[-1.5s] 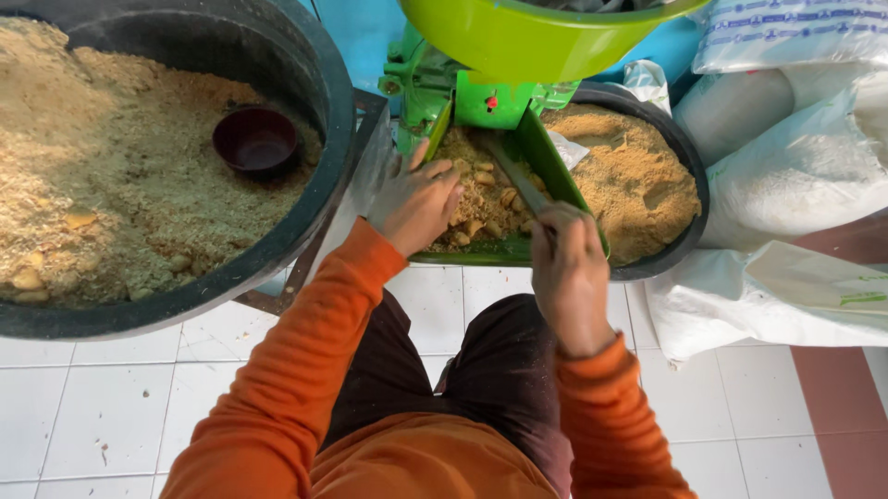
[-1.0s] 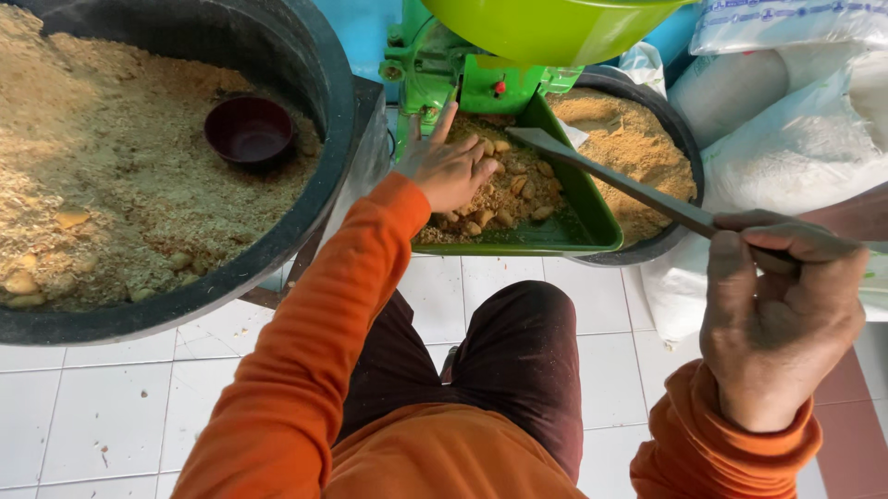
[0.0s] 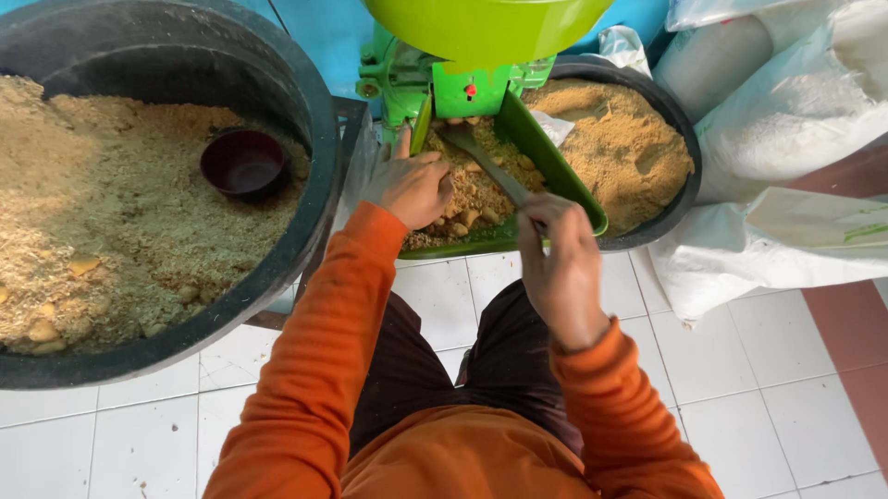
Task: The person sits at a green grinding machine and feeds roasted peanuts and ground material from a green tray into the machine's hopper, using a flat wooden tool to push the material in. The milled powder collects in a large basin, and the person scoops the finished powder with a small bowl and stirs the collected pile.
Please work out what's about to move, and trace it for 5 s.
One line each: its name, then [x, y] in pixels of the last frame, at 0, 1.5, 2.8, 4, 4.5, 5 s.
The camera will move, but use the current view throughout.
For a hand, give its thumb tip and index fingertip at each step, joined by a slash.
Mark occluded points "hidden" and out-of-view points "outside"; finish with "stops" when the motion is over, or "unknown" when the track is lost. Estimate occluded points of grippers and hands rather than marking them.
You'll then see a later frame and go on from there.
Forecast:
flat wooden spatula: [497, 173] [492, 203] [582, 203] [584, 200] [500, 176] [583, 192]
left hand: [446, 183]/[443, 174] [447, 201]/[435, 195] [447, 122]/[436, 125] [452, 126]/[454, 130] [293, 354]/[293, 344] [325, 322]/[328, 300]
right hand: [522, 210]/[535, 208] [526, 248]/[542, 246] [622, 249]/[649, 247] [641, 242]/[664, 243] [521, 213]/[535, 212] [646, 231]/[663, 226]

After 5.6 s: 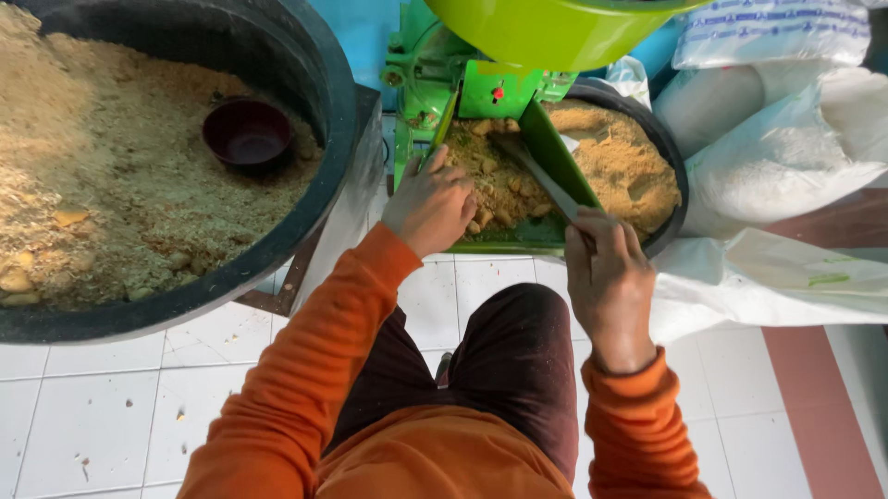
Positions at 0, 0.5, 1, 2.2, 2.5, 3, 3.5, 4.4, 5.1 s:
flat wooden spatula: [545, 180] [565, 186] [535, 165] [574, 182] [570, 177] [564, 237] [556, 203] [556, 229] [605, 202]
clear plastic outlet bag: [568, 143] [568, 143] [568, 143] [558, 144] [541, 154] [512, 144] [507, 141] [525, 135] [512, 133]
left hand: [468, 204]/[463, 193] [468, 201]/[459, 193] [462, 200]/[458, 188] [541, 139]/[541, 141] [543, 154]/[546, 154] [515, 172]/[521, 171] [508, 173]/[508, 165] [546, 175]/[544, 174] [546, 151]/[542, 155]
right hand: [580, 231]/[591, 226] [583, 210]/[595, 209] [550, 197]/[561, 192] [623, 189]/[620, 194] [616, 177]/[612, 181] [583, 248]/[582, 246] [566, 212]/[570, 218] [574, 245]/[580, 253] [613, 229]/[613, 242]

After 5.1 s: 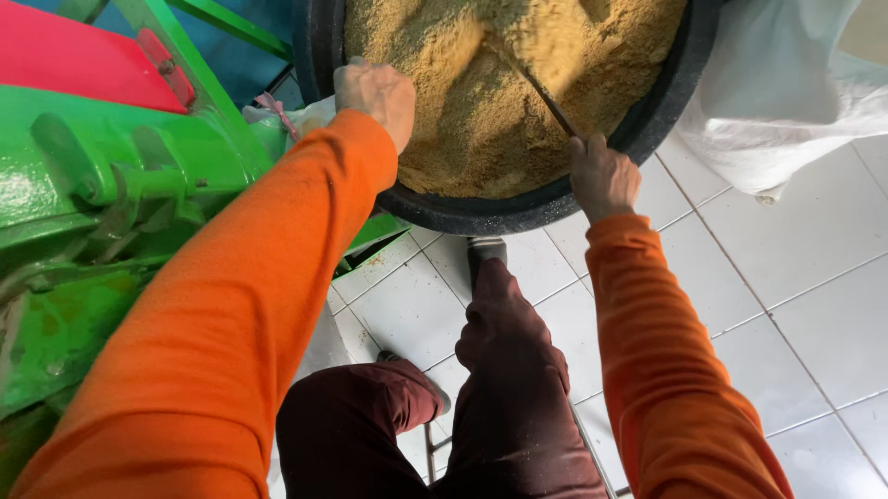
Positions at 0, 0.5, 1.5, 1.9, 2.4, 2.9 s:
flat wooden spatula: [537, 87] [548, 148] [435, 116] [452, 112] [472, 107] hidden
clear plastic outlet bag: [314, 118] [342, 107] [380, 157] [276, 115] [330, 99] [372, 157]
left hand: [383, 95]/[385, 100] [405, 141]/[381, 108] [383, 134]/[391, 94] [392, 132]/[394, 127] [406, 125]/[407, 113] [386, 123]/[390, 93]
right hand: [571, 131]/[586, 144] [584, 204]/[601, 222] [490, 78]/[499, 76] [323, 107]/[324, 113] [524, 76]/[521, 78] [369, 115]/[375, 117]

